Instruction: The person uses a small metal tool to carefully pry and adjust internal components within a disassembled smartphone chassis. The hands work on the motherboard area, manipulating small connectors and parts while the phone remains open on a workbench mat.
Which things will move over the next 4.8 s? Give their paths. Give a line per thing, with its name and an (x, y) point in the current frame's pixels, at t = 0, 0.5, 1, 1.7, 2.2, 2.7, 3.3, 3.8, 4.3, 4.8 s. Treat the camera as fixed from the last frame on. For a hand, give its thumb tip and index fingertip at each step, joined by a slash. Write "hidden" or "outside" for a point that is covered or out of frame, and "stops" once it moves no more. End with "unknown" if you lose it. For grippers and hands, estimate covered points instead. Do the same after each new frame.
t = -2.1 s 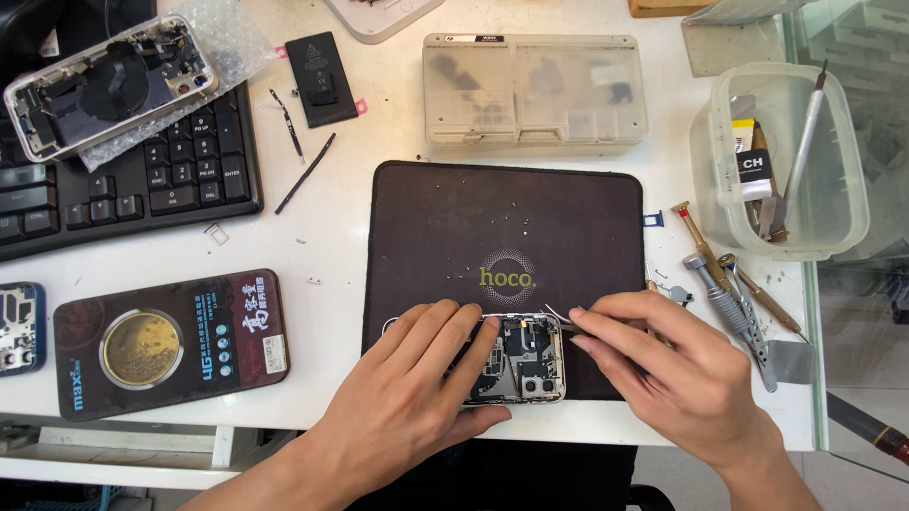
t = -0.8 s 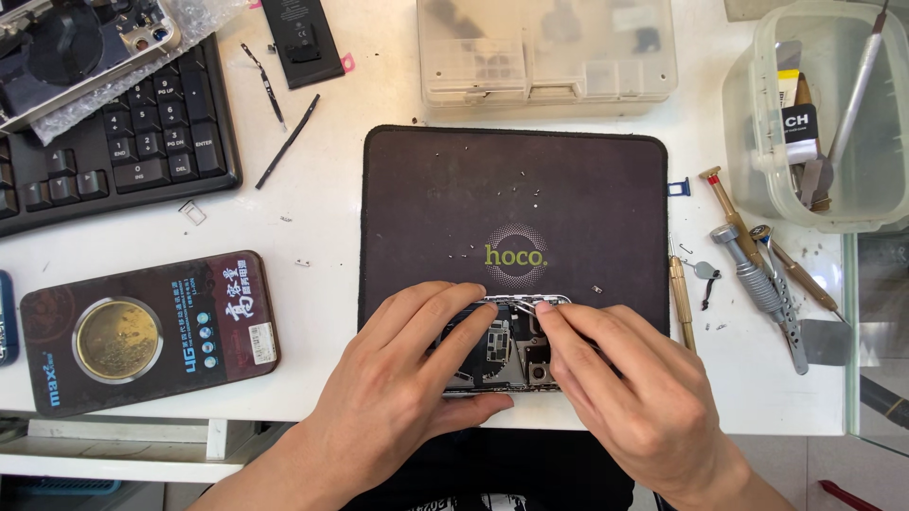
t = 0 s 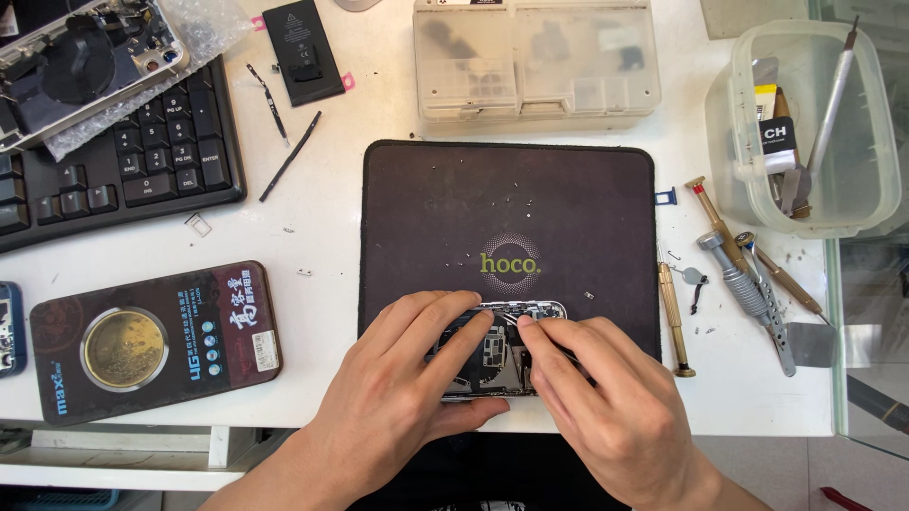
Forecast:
curved metal tweezers: (551, 351) (547, 352) (594, 390) (560, 360) (553, 357) (553, 356) (544, 357) (543, 357) (551, 348) (552, 329)
right hand: (536, 363)/(529, 322) (537, 361)/(526, 322) (592, 392)/(585, 365) (536, 355)/(534, 321) (529, 361)/(528, 323) (529, 361)/(532, 326) (525, 359)/(522, 327) (526, 361)/(522, 330) (529, 354)/(525, 315) (532, 347)/(521, 310)

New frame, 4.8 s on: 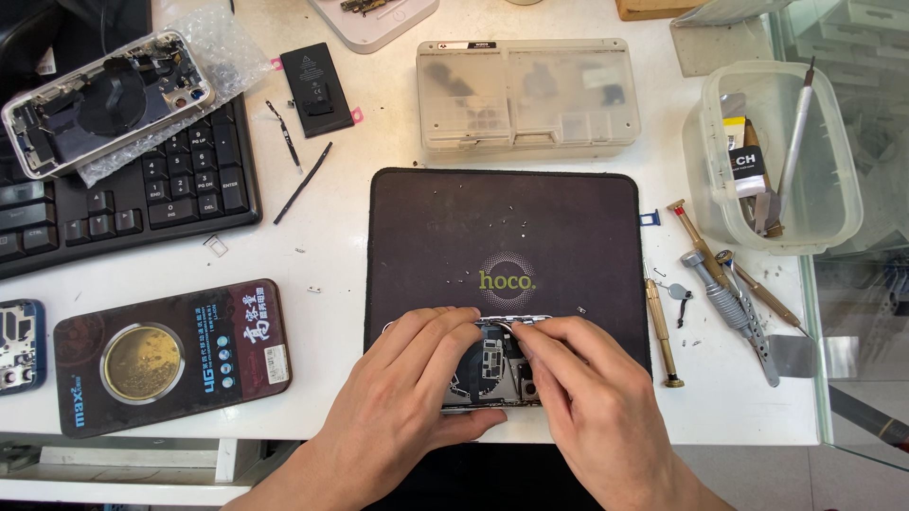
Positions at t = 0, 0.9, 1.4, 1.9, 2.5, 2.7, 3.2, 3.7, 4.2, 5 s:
right hand: (530, 360)/(519, 323) (530, 341)/(518, 320) (531, 350)/(514, 321) (533, 356)/(513, 326) (535, 353)/(515, 325) (538, 354)/(515, 326) (539, 358)/(514, 325) stops

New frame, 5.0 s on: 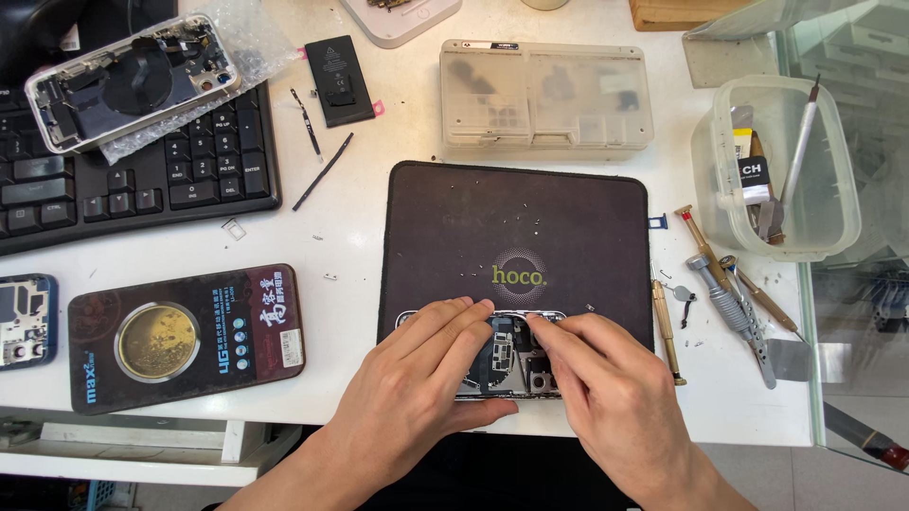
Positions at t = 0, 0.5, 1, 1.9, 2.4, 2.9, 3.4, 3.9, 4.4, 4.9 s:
curved metal tweezers: (560, 345) (569, 355) (562, 358) (556, 360) (572, 356) (641, 401) (659, 409) (583, 351) (580, 353) (582, 365)
left hand: (504, 412)/(486, 321) (507, 409)/(495, 322) (507, 410)/(495, 326) (511, 411)/(496, 327) (510, 410)/(495, 326) (509, 408)/(495, 323) (513, 406)/(507, 321) stops
right hand: (548, 353)/(534, 317) (555, 355)/(550, 322) (549, 359)/(543, 326) (541, 372)/(534, 334) (557, 360)/(548, 327) (631, 402)/(625, 376) (645, 419)/(635, 384) (566, 350)/(562, 322) (562, 355)/(557, 324) (560, 363)/(563, 334)

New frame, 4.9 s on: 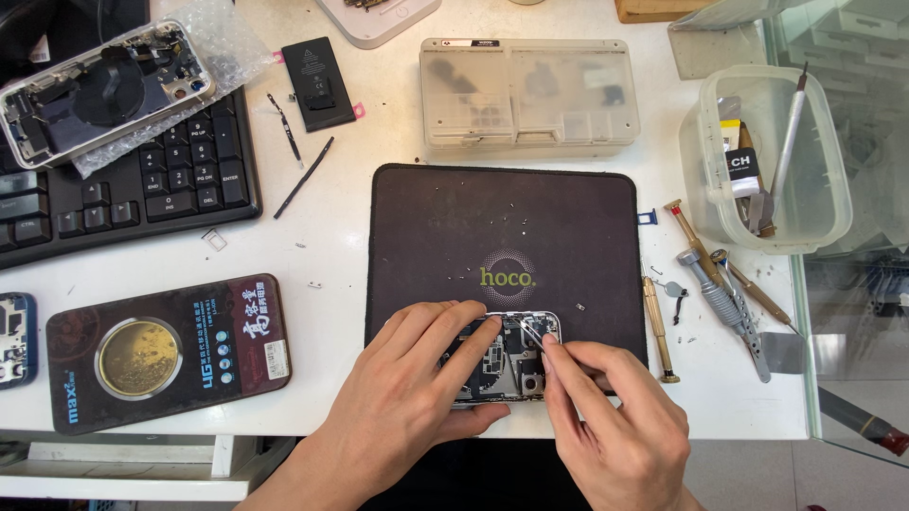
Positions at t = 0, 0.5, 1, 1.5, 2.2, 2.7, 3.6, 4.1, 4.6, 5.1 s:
curved metal tweezers: (572, 368) (566, 368) (561, 366) (566, 355) (572, 351) (575, 347) (581, 339) stops
left hand: (501, 413)/(490, 326) (501, 415)/(489, 324) (503, 415)/(489, 325) (500, 418)/(489, 328) (500, 414)/(489, 327) (501, 416)/(493, 329) (502, 413)/(492, 327) (501, 411)/(491, 326) (504, 414)/(485, 304) (501, 415)/(482, 310)
right hand: (551, 366)/(552, 337) (546, 365)/(547, 338) (541, 365)/(542, 339) (563, 366)/(544, 330) (553, 355)/(543, 325) (558, 349)/(543, 326) (563, 343)/(533, 324) (563, 343)/(529, 322) (561, 347)/(531, 319) (563, 345)/(529, 329)

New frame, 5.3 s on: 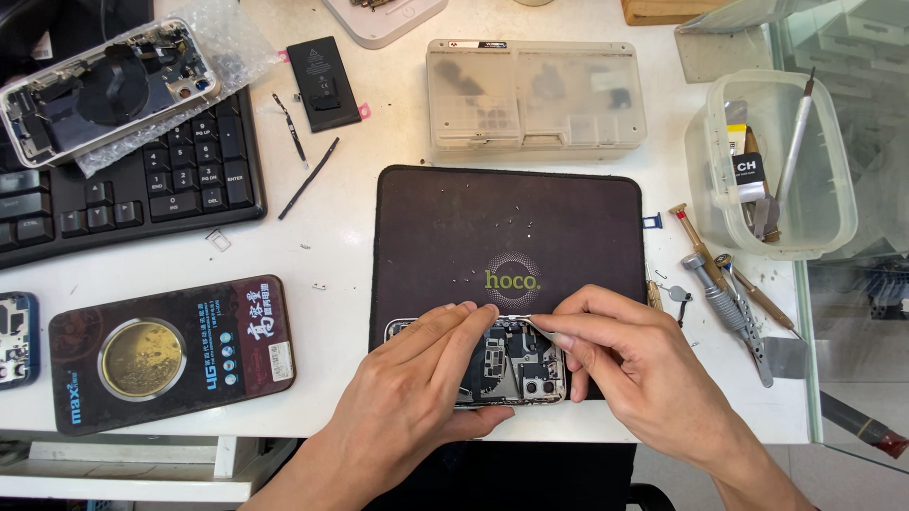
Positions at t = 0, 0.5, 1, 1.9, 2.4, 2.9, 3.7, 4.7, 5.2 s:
curved metal tweezers: (582, 341) (582, 341) (583, 335) (583, 334) (581, 335) (581, 336) (583, 336) (594, 342) (646, 412)
left hand: (505, 412)/(485, 310) (504, 414)/(483, 311) (504, 410)/(500, 326) (506, 413)/(498, 330) (507, 412)/(496, 332) (505, 410)/(497, 331) (511, 409)/(488, 317) (509, 413)/(486, 318) (507, 419)/(497, 307)
right hand: (567, 344)/(533, 328) (564, 341)/(528, 325) (561, 330)/(533, 327) (558, 323)/(533, 322) (557, 329)/(526, 321) (558, 327)/(526, 323) (561, 329)/(533, 321) (571, 333)/(542, 327) (649, 393)/(614, 379)

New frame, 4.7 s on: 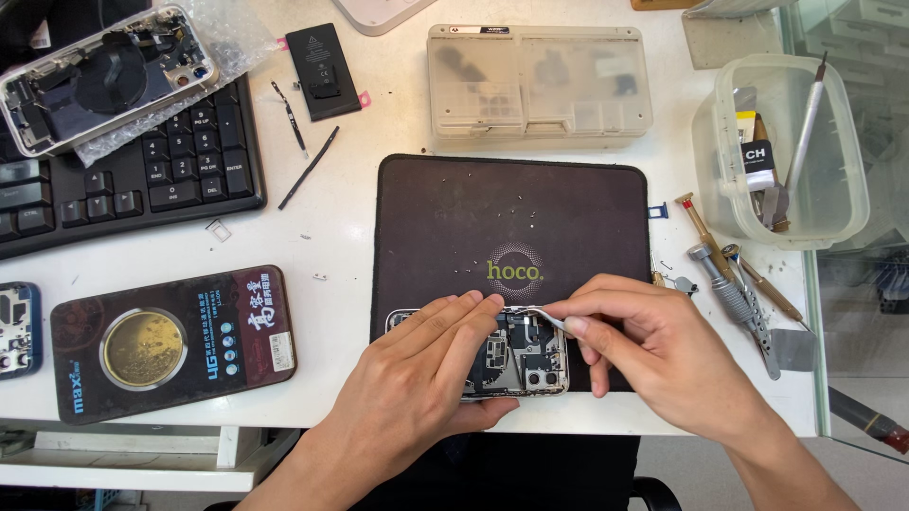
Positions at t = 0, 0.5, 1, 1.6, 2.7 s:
curved metal tweezers: (596, 334) (648, 404) (750, 414) (755, 414) (754, 391)
left hand: (510, 405)/(487, 309) (508, 411)/(498, 298) (521, 402)/(503, 314) (511, 374)/(505, 320) (511, 417)/(508, 353)
right hand: (573, 325)/(544, 319) (652, 385)/(616, 371) (760, 404)/(743, 379) (739, 411)/(736, 372) (726, 409)/(706, 361)

